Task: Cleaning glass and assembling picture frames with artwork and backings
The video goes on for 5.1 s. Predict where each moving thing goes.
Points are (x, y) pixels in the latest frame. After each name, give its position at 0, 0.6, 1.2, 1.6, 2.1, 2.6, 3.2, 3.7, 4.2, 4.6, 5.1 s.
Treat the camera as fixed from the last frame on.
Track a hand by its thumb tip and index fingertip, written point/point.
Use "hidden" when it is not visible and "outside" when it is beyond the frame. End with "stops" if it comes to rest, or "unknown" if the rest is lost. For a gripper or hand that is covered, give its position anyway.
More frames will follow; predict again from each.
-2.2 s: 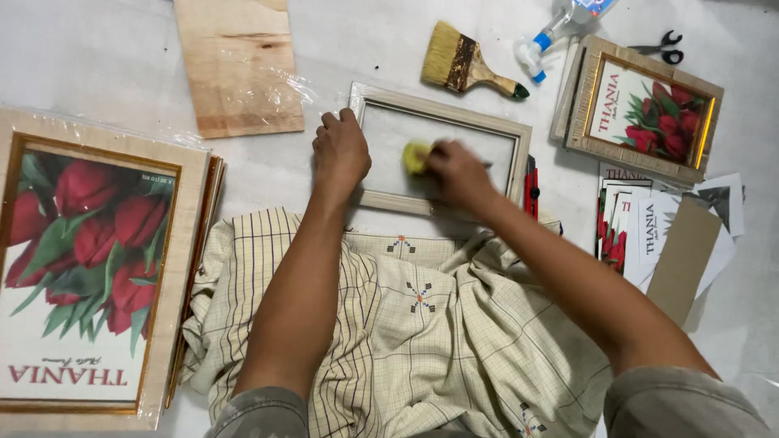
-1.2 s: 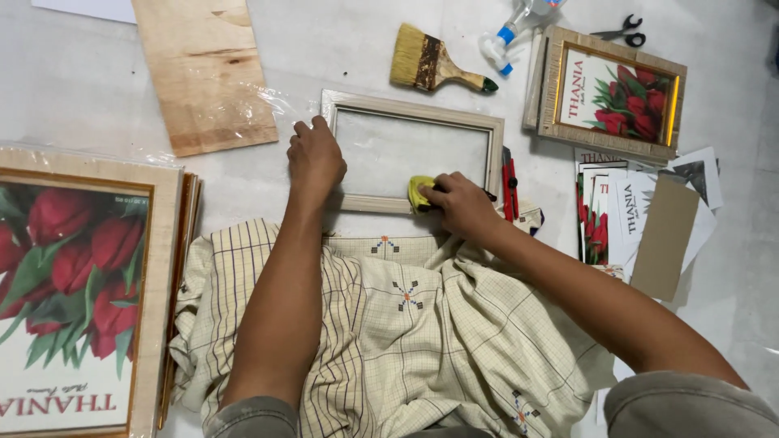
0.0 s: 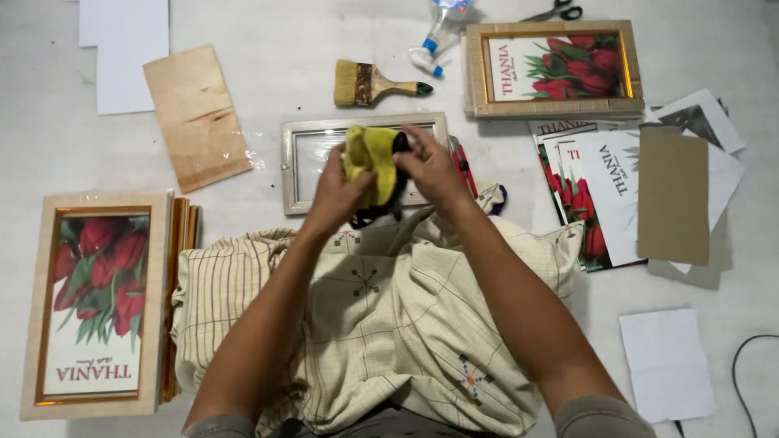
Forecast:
yellow and black cleaning cloth: (375, 170) (382, 167) (380, 167) (379, 177) (384, 190) (374, 209) (350, 169) (339, 212) (331, 176) (328, 183) (313, 191)
left hand: (380, 177)/(353, 148) (397, 194)/(370, 166) (398, 173)/(400, 164) (394, 181)/(399, 163) (391, 193)/(395, 179) (381, 208)/(383, 201) (365, 162)/(366, 155) (350, 204)/(355, 201) (344, 166)/(344, 160) (325, 181)/(318, 178) (317, 187)/(314, 182)
right hand: (398, 162)/(405, 127) (453, 122)/(452, 110) (467, 122)/(463, 111) (465, 125)/(461, 114) (450, 133)/(461, 125) (407, 182)/(408, 176) (406, 194)/(406, 191) (415, 215)/(414, 195) stops

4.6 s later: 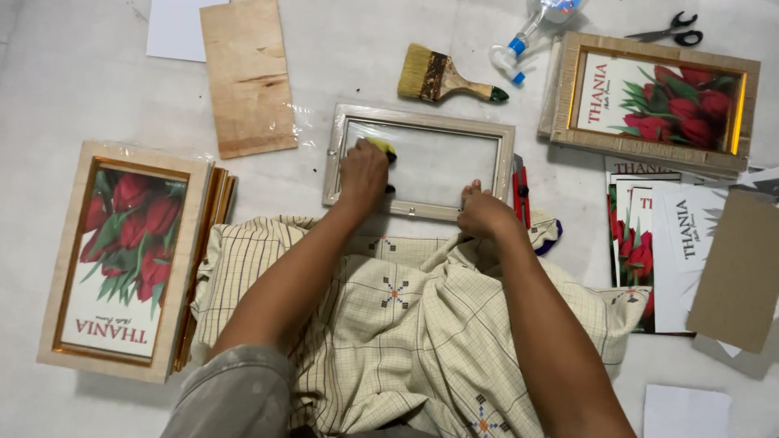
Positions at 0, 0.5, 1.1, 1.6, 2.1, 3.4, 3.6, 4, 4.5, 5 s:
yellow and black cleaning cloth: (375, 159) (357, 166) (381, 136) (455, 169) (461, 166) (431, 198) (435, 182) (450, 151) (419, 194) (417, 163)
left hand: (373, 158)/(365, 153) (363, 163)/(361, 157) (374, 125)/(371, 127) (446, 168)/(449, 154) (486, 161)/(487, 159) (462, 207)/(463, 197) (461, 189)/(469, 176) (464, 142)/(472, 131) (430, 192)/(438, 184) (430, 150)/(432, 144)
right hand: (461, 220)/(470, 192) (462, 213)/(470, 184) (468, 211)/(475, 185) (479, 209)/(488, 182) (497, 185)/(504, 191) (492, 175)/(499, 164) (480, 198)/(487, 196) (473, 215)/(478, 214) (480, 217)/(480, 215) (478, 221)/(480, 221)

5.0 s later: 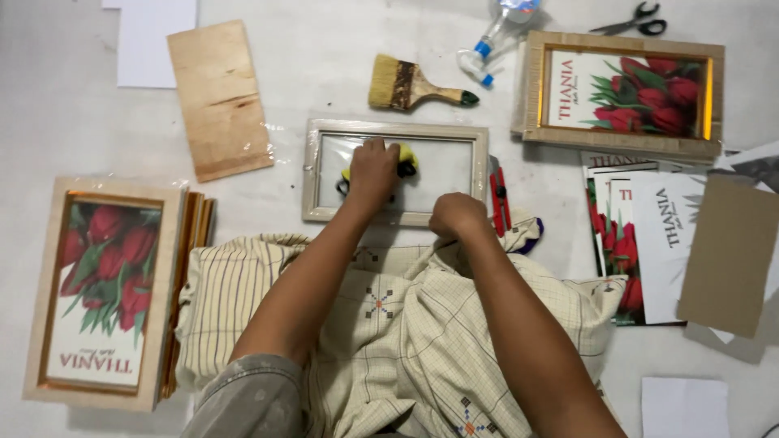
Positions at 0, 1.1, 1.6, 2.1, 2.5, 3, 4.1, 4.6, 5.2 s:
yellow and black cleaning cloth: (381, 169) (330, 195) (340, 180) (351, 213) (360, 168) (383, 210) (417, 190) (409, 195) (416, 184)
left hand: (392, 155)/(395, 150) (332, 196)/(329, 184) (332, 172)/(331, 169) (354, 207)/(354, 202) (379, 160)/(374, 153) (390, 206)/(395, 194) (435, 188)/(439, 178) (446, 197)/(448, 180) (448, 180)/(451, 165)
right hand: (442, 221)/(446, 221) (430, 228)/(442, 224) (431, 233)/(439, 230) (431, 227)/(437, 227) (429, 231)/(436, 226) (430, 229)/(437, 223) (493, 157)/(490, 145) (479, 170)/(474, 156) (475, 174)/(469, 162)

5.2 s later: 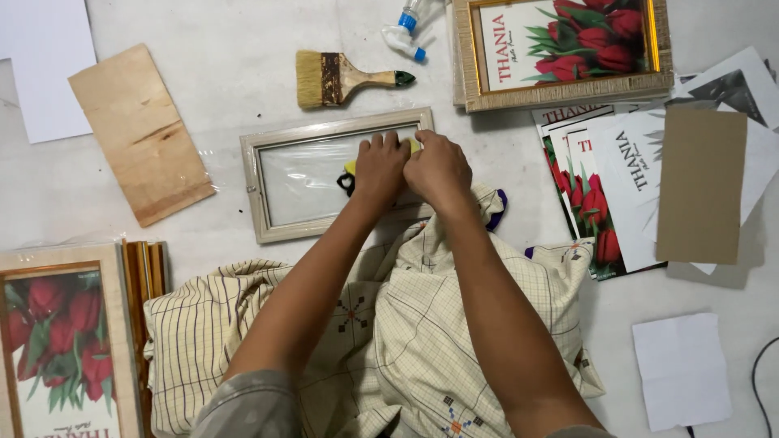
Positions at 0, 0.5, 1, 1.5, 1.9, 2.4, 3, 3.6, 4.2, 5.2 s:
yellow and black cleaning cloth: (371, 169) (364, 187) (372, 194) (354, 168) (349, 192) (323, 188) (328, 174) (311, 190) (309, 167) (316, 207)
left hand: (403, 160)/(405, 144) (404, 182)/(405, 170) (386, 196)/(393, 179) (353, 166)/(355, 146) (359, 185)/(365, 173) (334, 187)/(340, 168) (316, 173)/(312, 166) (302, 187)/(297, 183) (301, 162)/(295, 158) (305, 207)/(307, 196)
right hand: (422, 154)/(417, 141) (413, 163)/(408, 149) (404, 203)/(411, 174) stops

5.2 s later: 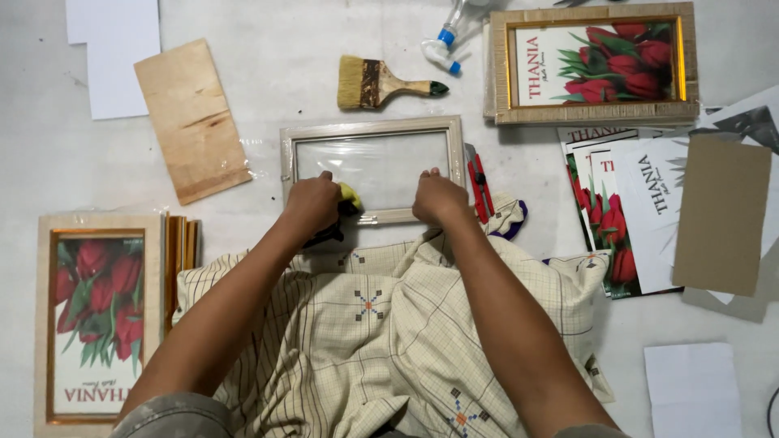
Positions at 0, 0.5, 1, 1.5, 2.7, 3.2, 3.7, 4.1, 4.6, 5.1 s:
yellow and black cleaning cloth: (337, 207) (358, 180) (380, 183) (363, 206) (372, 171) (365, 168) (387, 173) (413, 179) (339, 193) (330, 203)
left hand: (327, 205)/(329, 195) (363, 172)/(362, 164) (389, 177)/(389, 170) (400, 208)/(399, 197) (384, 173)/(363, 158) (364, 165)/(353, 149) (377, 166)/(368, 157) (426, 167)/(421, 156) (337, 189)/(335, 176) (332, 214)/(334, 190)
right hand: (425, 206)/(428, 179) (418, 206)/(425, 181) (419, 208)/(423, 186) (401, 182)/(400, 159) (423, 150)/(427, 134) (435, 139)/(436, 132) (433, 132)/(435, 127) (437, 129)/(439, 122) (446, 132)/(444, 125) (439, 184)/(422, 179)

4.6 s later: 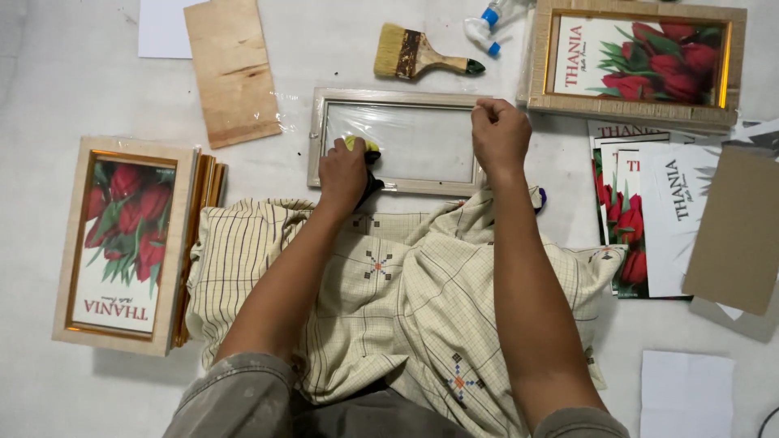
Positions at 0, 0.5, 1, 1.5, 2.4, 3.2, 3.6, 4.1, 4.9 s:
yellow and black cleaning cloth: (359, 163) (349, 172) (343, 195) (291, 134) (331, 157) (473, 175) (398, 156) (373, 196) (437, 64)
left hand: (357, 159)/(358, 145) (350, 184)/(355, 160) (343, 192)/(358, 177) (290, 125)/(290, 107) (335, 163)/(324, 130) (260, 113)/(223, 90) (227, 108)/(200, 95) (233, 109)/(216, 100) (299, 121)/(291, 108)
right hand: (477, 112)/(477, 105) (462, 166)/(445, 160) (442, 213)/(434, 211) (441, 209)/(436, 210) (426, 183)/(433, 193) (463, 177)/(486, 166) (392, 170)/(405, 146) (382, 205)/(366, 182) (449, 82)/(438, 36)

